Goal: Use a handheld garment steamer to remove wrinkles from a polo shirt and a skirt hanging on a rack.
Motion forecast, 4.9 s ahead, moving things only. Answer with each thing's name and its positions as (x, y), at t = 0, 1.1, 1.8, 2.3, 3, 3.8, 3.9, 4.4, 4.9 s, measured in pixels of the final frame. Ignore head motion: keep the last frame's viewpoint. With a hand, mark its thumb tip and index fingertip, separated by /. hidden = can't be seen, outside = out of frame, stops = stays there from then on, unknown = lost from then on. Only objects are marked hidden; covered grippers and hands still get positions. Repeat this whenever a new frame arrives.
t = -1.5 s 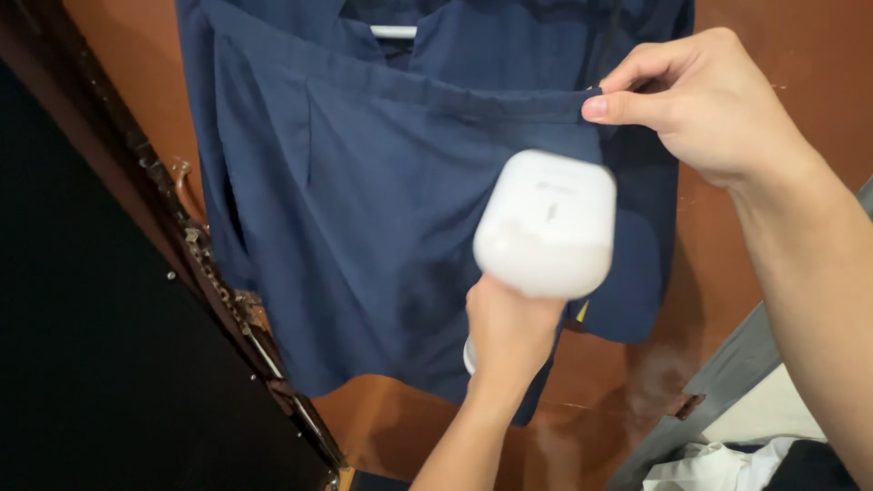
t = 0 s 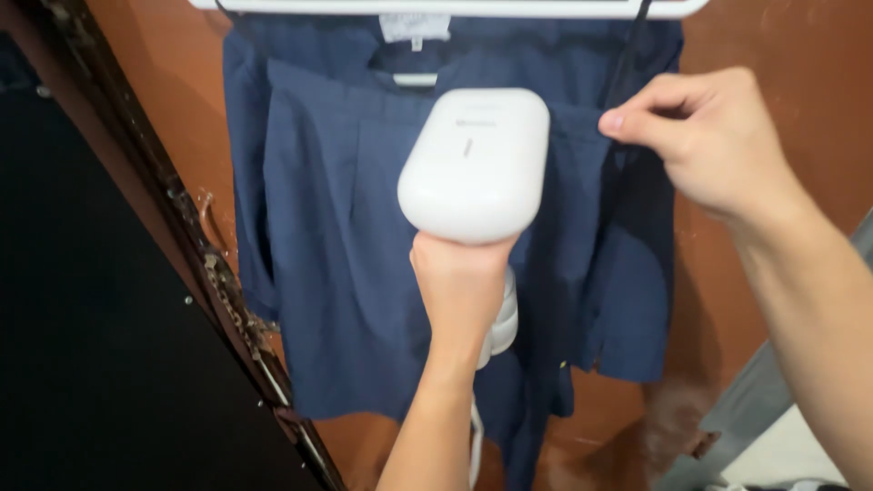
white handheld garment steamer: (475, 184) (248, 159) (409, 407) (425, 425) (562, 429) (588, 447) (589, 440) (667, 429) (574, 350)
navy blue skirt: (416, 259) (486, 261) (464, 268) (412, 262) (531, 257) (558, 250) (553, 248) stops
left hand: (520, 214)/(506, 196) (305, 182)/(286, 176) (424, 420)/(411, 401) (437, 440)/(427, 425) (584, 454)/(567, 430) (603, 475)/(592, 461) (615, 470)/(601, 448) (692, 461)/(674, 446) (608, 379)/(588, 346)
right hand: (612, 117)/(611, 117) (677, 99)/(671, 100) (621, 359)/(631, 345) (615, 467)/(618, 452) (661, 465)/(663, 457) (673, 468)/(675, 464) (676, 471)/(677, 458) outside outside/(696, 487)

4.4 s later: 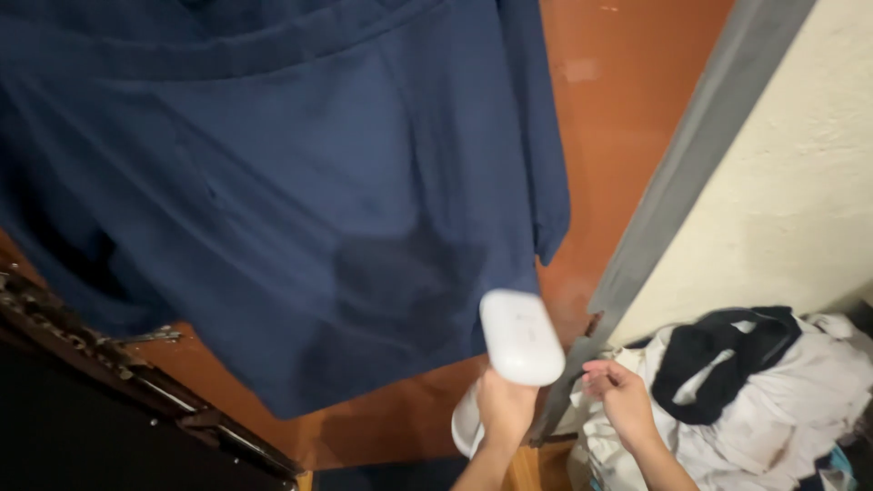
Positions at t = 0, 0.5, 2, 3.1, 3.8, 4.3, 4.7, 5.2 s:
white handheld garment steamer: (518, 344) (412, 306) (265, 319) (421, 284) (464, 364) (466, 369) (396, 320) (342, 315)
navy blue skirt: (321, 211) (321, 211) (294, 232) (286, 212) (268, 228) (268, 228) (268, 228) (259, 232)
left hand: (538, 367)/(525, 357) (448, 329)/(427, 296) (308, 347)/(312, 337) (454, 308)/(434, 270) (482, 387)/(472, 367) (484, 383)/(469, 369) (420, 346)/(408, 321) (373, 332)/(354, 299)
right hand: (592, 377)/(582, 370) (559, 381)/(550, 376) (514, 363)/(522, 372) (507, 389)/(523, 395) (552, 367)/(546, 358) (568, 344)/(559, 338) (528, 350)/(525, 344) (478, 353)/(481, 329)

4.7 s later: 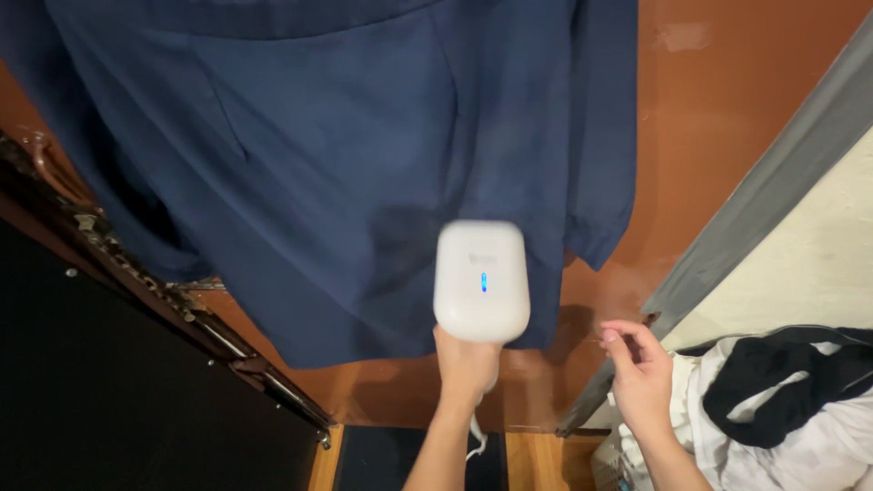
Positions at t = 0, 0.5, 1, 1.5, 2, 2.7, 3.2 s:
white handheld garment steamer: (482, 286) (433, 275) (437, 328) (434, 353) (462, 317) (486, 240) (430, 137)
navy blue skirt: (362, 177) (362, 185) (369, 185) (390, 181) (379, 184) (368, 179) (357, 177)
left hand: (505, 316)/(494, 289) (463, 295)/(445, 260) (459, 350)/(444, 319) (456, 382)/(446, 347) (484, 342)/(473, 309) (510, 275)/(501, 236) (472, 191)/(469, 157)
right hand: (610, 335)/(606, 328) (553, 330)/(559, 306) (564, 338)/(565, 335) (578, 335)/(578, 330) (568, 348)/(567, 342) (561, 362)/(567, 365) (554, 363)/(561, 367)

